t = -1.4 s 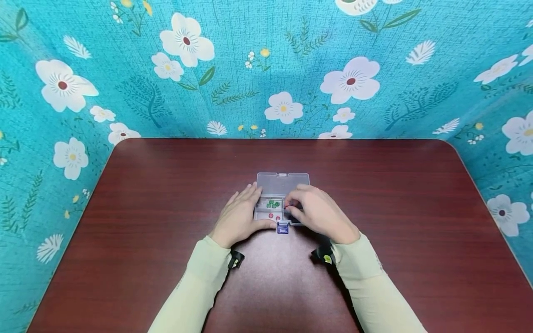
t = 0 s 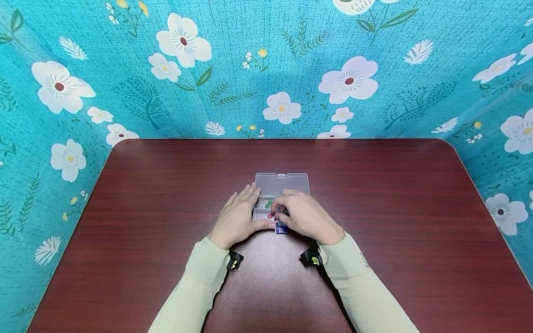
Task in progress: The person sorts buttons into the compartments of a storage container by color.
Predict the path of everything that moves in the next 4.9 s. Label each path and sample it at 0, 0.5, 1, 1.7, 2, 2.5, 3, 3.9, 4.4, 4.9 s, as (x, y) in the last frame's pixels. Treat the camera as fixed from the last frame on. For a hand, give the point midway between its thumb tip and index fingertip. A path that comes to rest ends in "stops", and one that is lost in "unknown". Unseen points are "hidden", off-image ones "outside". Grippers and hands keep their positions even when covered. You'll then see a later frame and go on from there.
right hand: (279, 215) (286, 210) (299, 204) (322, 199) (324, 205) (326, 214) stops

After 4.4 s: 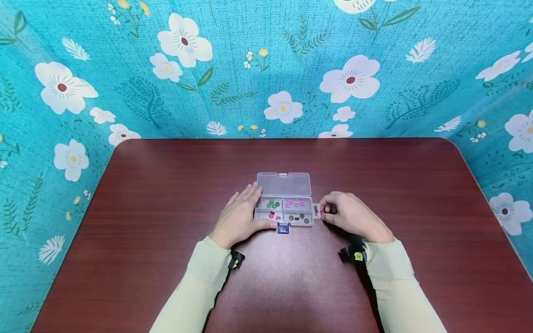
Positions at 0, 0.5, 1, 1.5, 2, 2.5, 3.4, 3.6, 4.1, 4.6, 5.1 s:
small red button: (322, 212) (322, 213) (323, 214) (326, 210) (325, 208) (318, 206) (295, 210) (290, 210) (281, 211) (274, 212) (268, 213)
right hand: (326, 214) (328, 215) (331, 215) (334, 211) (333, 208) (326, 207) (302, 211) (298, 211) (288, 212) (281, 213) (275, 214)

